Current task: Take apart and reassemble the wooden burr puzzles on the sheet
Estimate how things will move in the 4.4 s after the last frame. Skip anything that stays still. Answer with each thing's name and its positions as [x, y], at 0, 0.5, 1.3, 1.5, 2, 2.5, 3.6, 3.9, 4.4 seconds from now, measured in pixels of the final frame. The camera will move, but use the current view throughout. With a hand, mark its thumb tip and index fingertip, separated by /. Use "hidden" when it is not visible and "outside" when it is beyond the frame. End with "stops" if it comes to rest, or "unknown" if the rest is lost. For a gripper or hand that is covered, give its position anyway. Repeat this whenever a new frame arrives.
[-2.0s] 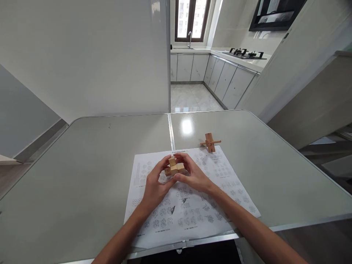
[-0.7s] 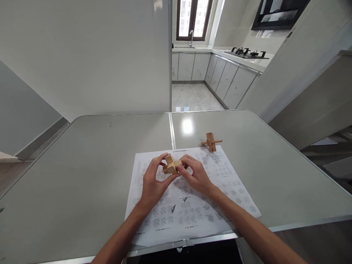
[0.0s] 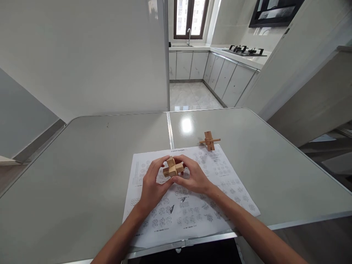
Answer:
light wooden notched puzzle bar: [176, 168] [185, 152] [178, 159] [176, 158] [173, 157] [167, 164] [158, 163] [149, 159] [147, 158]
light wooden notched puzzle bar: [171, 171] [171, 165] [161, 157] [161, 157] [161, 157] [159, 159] hidden hidden [142, 160]
light wooden notched puzzle bar: [172, 165] [167, 163] [144, 155] [147, 159] [154, 157] hidden hidden hidden [137, 163]
left hand: [176, 174]/[170, 157] [175, 171]/[165, 154] [153, 158]/[143, 151] [154, 161]/[144, 154] [154, 162]/[155, 154] [167, 172]/[162, 149] [159, 161]/[162, 156] [151, 156]/[153, 150] [175, 171]/[180, 173]
right hand: [170, 177]/[169, 162] [181, 157]/[182, 152] [177, 166]/[177, 151] [177, 165]/[176, 150] [176, 165]/[169, 155] [175, 169]/[163, 158] [179, 166]/[170, 162] [179, 165]/[171, 161] [182, 160]/[176, 158]

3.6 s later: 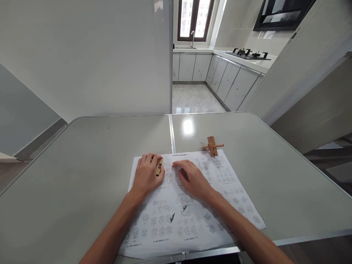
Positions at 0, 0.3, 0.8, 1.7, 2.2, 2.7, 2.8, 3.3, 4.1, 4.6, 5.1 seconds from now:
light wooden notched puzzle bar: [159, 167] [151, 163] stops
brown wooden slat with closed slot: [215, 146] [215, 146] [215, 146] [214, 144] [203, 141] [174, 174] [173, 177] [173, 172] [176, 163] [176, 160] [179, 163]
brown wooden slat with C-shaped notch: [211, 143] [211, 143] [211, 143] [212, 141] [201, 139] [181, 166] [179, 169] [176, 167] [173, 168] [173, 165] [174, 165]
brown wooden slat with C-shaped notch: [213, 150] [213, 150] [213, 150] [212, 148] [207, 144] [180, 174] [179, 175] [166, 168] [165, 168] [165, 166] [167, 168]
left hand: [161, 166]/[163, 160] [152, 160]/[155, 154] [177, 178]/[182, 179] [176, 178]/[181, 181] [173, 176]/[177, 179] [171, 184]/[178, 160] [172, 189]/[183, 166] [178, 188]/[172, 159] [180, 179]/[166, 155] stops
right hand: [181, 172]/[172, 167] [182, 171]/[173, 167] [184, 165]/[178, 163] [217, 141]/[208, 146] [203, 145]/[202, 154] [186, 180]/[198, 185] [185, 182]/[197, 187] [181, 168]/[182, 176] [180, 162]/[175, 163] [181, 163]/[175, 162] [181, 166]/[176, 165]

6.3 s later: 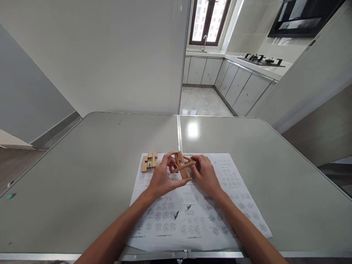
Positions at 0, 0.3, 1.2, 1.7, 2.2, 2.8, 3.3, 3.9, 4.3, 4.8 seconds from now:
brown wooden slat with closed slot: [184, 166] [183, 164] [183, 169] [183, 168] [182, 169] [183, 169] [187, 167] [188, 172] [188, 172] [192, 179]
brown wooden slat with C-shaped notch: [184, 161] [184, 160] [184, 159] [182, 160] [182, 161] [182, 162] [181, 163] [181, 167] stops
left hand: [190, 180]/[178, 152] [189, 177]/[177, 152] [187, 173]/[176, 152] [186, 171]/[175, 150] [186, 172]/[176, 149] [186, 171]/[177, 150] [176, 156]/[174, 153] [179, 158]/[182, 158] [179, 158]/[181, 159] [176, 157]/[178, 160]
right hand: [193, 162]/[190, 161] [194, 159]/[190, 157] [190, 166]/[188, 167] [190, 166]/[187, 167] [190, 166]/[187, 167] [190, 166]/[188, 168] [195, 160]/[191, 165] [189, 168]/[186, 164] [189, 169]/[188, 165] [193, 174]/[189, 170]

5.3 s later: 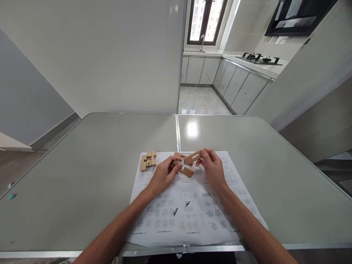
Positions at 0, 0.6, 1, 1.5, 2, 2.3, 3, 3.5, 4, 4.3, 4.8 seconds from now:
brown wooden slat with closed slot: [192, 158] [188, 153] [185, 157] [184, 159] [183, 161] [180, 161] [171, 156] stops
brown wooden slat with C-shaped notch: [179, 156] [184, 159] [183, 163] [180, 164] [178, 162] [175, 161] [164, 157] stops
brown wooden slat with C-shaped notch: [185, 171] [185, 169] [181, 169] [175, 169] [173, 168] [169, 157] [156, 161] stops
left hand: [182, 165]/[182, 162] [180, 166]/[182, 166] [174, 163]/[177, 161] [184, 171]/[179, 160] [181, 172]/[180, 161] stops
right hand: [202, 150]/[200, 155] [197, 153]/[195, 152] [193, 157]/[189, 157] [189, 161]/[188, 162] [187, 163]/[183, 157] [185, 166]/[180, 160] [184, 171]/[176, 173] [185, 172]/[175, 171] [185, 171]/[176, 173] [185, 171]/[177, 174] [185, 171]/[177, 175]

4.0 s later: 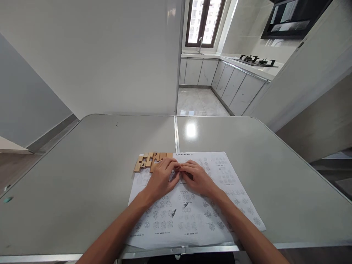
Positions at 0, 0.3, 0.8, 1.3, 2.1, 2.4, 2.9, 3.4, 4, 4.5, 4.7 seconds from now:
light wooden notched puzzle bar: [149, 160] [149, 160] [149, 160] [149, 160] [149, 160] [150, 160] [152, 159] [145, 152] [180, 168] [195, 174] [194, 176]
light wooden notched puzzle bar: [144, 161] [144, 161] [144, 161] [144, 161] [144, 161] [145, 161] [147, 161] [142, 153] [175, 169] [190, 176] [188, 176]
left hand: [179, 171]/[182, 168] [179, 172]/[182, 170] [178, 172]/[181, 170] [178, 173]/[181, 171] [179, 177]/[182, 173] [165, 164]/[164, 157] [156, 161]/[151, 152] [151, 150]/[144, 151] [183, 168]/[176, 164] [201, 176]/[196, 165] [184, 162]/[184, 155]
right hand: [183, 172]/[174, 174] [183, 172]/[176, 176] [184, 172]/[176, 177] [184, 172]/[176, 177] [184, 171]/[177, 176] [184, 170]/[177, 175] [184, 169]/[177, 174] [184, 169]/[177, 174] [192, 157]/[186, 158] [197, 154]/[194, 154] [198, 154]/[194, 154]

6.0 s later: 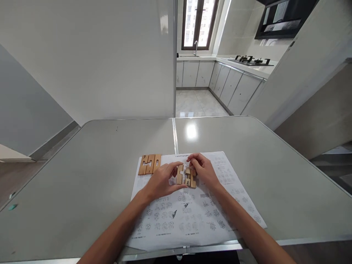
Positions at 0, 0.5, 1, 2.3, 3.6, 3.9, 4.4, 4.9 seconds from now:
light wooden notched puzzle bar: [193, 177] [194, 178] [199, 160] [189, 157] [182, 168] [183, 169] [183, 168] [181, 167]
light wooden notched puzzle bar: [179, 175] [179, 169] [179, 166] [179, 171] [180, 174] stops
left hand: [187, 187]/[183, 165] [183, 179]/[180, 161] [183, 174]/[182, 156] [176, 161]/[180, 170] [179, 164]/[187, 162] [180, 166]/[190, 165] [179, 164]/[190, 163] [176, 160]/[189, 161]
right hand: [193, 158]/[189, 160] [192, 187]/[196, 187] [202, 164]/[200, 165] [197, 153]/[190, 160] [185, 166]/[182, 165] [186, 167]/[182, 166] [185, 167]/[182, 166] [186, 166]/[184, 164]

